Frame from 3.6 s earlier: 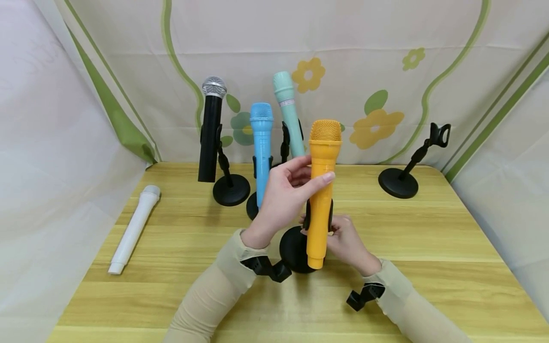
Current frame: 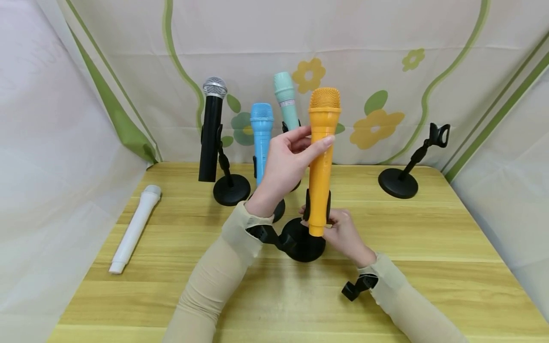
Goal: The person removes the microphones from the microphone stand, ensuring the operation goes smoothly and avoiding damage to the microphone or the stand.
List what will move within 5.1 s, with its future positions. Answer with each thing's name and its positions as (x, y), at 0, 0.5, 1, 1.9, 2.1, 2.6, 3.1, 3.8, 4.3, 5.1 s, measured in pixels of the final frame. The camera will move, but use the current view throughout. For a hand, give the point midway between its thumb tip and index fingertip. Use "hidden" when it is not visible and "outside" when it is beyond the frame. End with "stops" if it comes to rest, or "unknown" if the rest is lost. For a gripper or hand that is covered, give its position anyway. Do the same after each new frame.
orange microphone: (321, 159) (322, 157) (322, 154) (322, 147) (322, 145) (323, 141) (324, 138) (322, 134) (321, 133) (304, 119)
left hand: (329, 134) (329, 131) (329, 127) (330, 119) (330, 117) (331, 114) (332, 109) (331, 104) (328, 102) (307, 86)

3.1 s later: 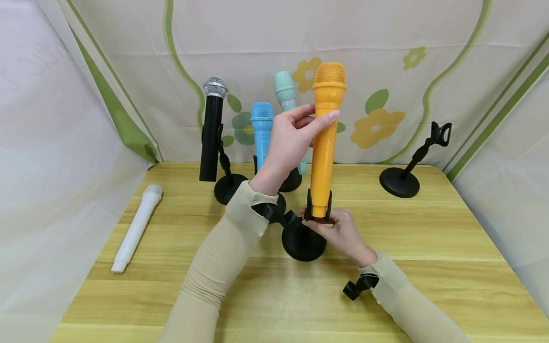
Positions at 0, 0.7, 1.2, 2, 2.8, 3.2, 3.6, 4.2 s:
orange microphone: (324, 137) (323, 133) (321, 132) (304, 118) (262, 131) (231, 135) (197, 141) (160, 152)
left hand: (333, 109) (332, 103) (328, 101) (307, 86) (258, 108) (225, 112) (189, 119) (151, 133)

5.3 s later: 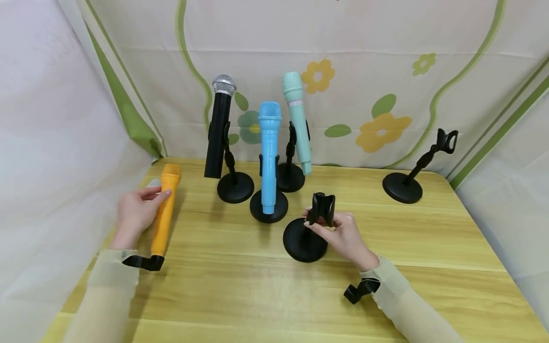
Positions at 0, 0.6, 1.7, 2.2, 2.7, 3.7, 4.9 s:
orange microphone: (165, 210) (169, 221) (159, 216) (160, 222) stops
left hand: (162, 189) (171, 204) (160, 207) (150, 192) (153, 161) (279, 177) (327, 205)

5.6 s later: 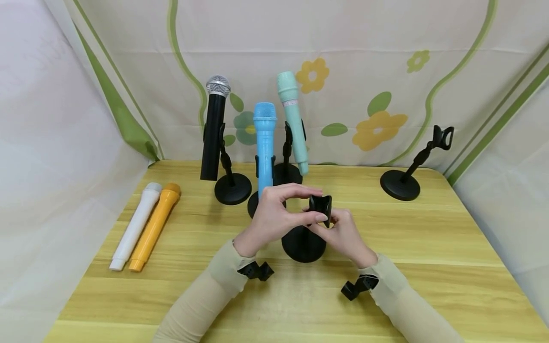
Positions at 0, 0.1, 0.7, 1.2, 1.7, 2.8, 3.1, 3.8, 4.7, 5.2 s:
black microphone stand: (310, 232) (310, 232) (310, 233) (310, 234) (311, 234) (328, 229) (340, 221) (354, 207) (358, 203) (365, 196)
mint green microphone: (293, 122) (293, 122) (293, 122) (293, 122) (293, 122) (293, 122) (293, 122) (293, 122) (298, 124) (312, 136)
black microphone stand: (287, 157) (287, 157) (287, 157) (287, 157) (287, 157) (287, 157) (287, 157) (287, 157) (292, 160) (304, 171)
left hand: (323, 207) (322, 207) (321, 213) (319, 217) (321, 216) (321, 200) (319, 191) (294, 167) (293, 162) (305, 170)
right hand: (306, 219) (307, 218) (307, 219) (307, 219) (307, 220) (326, 217) (339, 210) (352, 198) (356, 193) (364, 185)

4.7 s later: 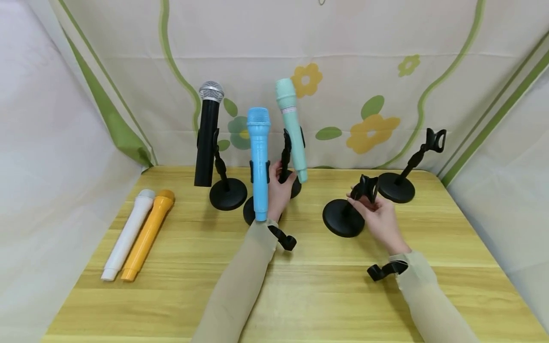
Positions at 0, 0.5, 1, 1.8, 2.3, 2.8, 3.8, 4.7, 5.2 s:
black microphone stand: (353, 207) (360, 199) (366, 180) (368, 171) stops
mint green microphone: (293, 129) (307, 140) (312, 150) (323, 184) (317, 203) stops
black microphone stand: (287, 164) (299, 175) (305, 185) (310, 218) (307, 233) (304, 236) stops
left hand: (288, 166) (300, 173) (305, 180) (312, 212) (306, 225) (305, 230) (297, 194) (318, 180) (319, 179)
right hand: (351, 196) (359, 188) (367, 169) (368, 161) (370, 165) (360, 182) (311, 232) (303, 231) (302, 232)

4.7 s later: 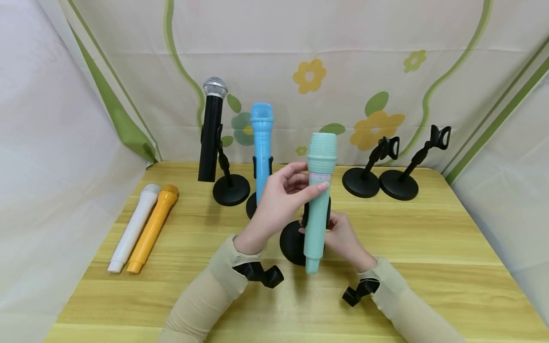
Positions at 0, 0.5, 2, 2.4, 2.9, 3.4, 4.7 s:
mint green microphone: (318, 200) (318, 200) (320, 191) (320, 192) (319, 191) (319, 187) (320, 177)
left hand: (321, 176) (321, 175) (322, 165) (322, 175) (321, 173) (321, 169) (321, 157)

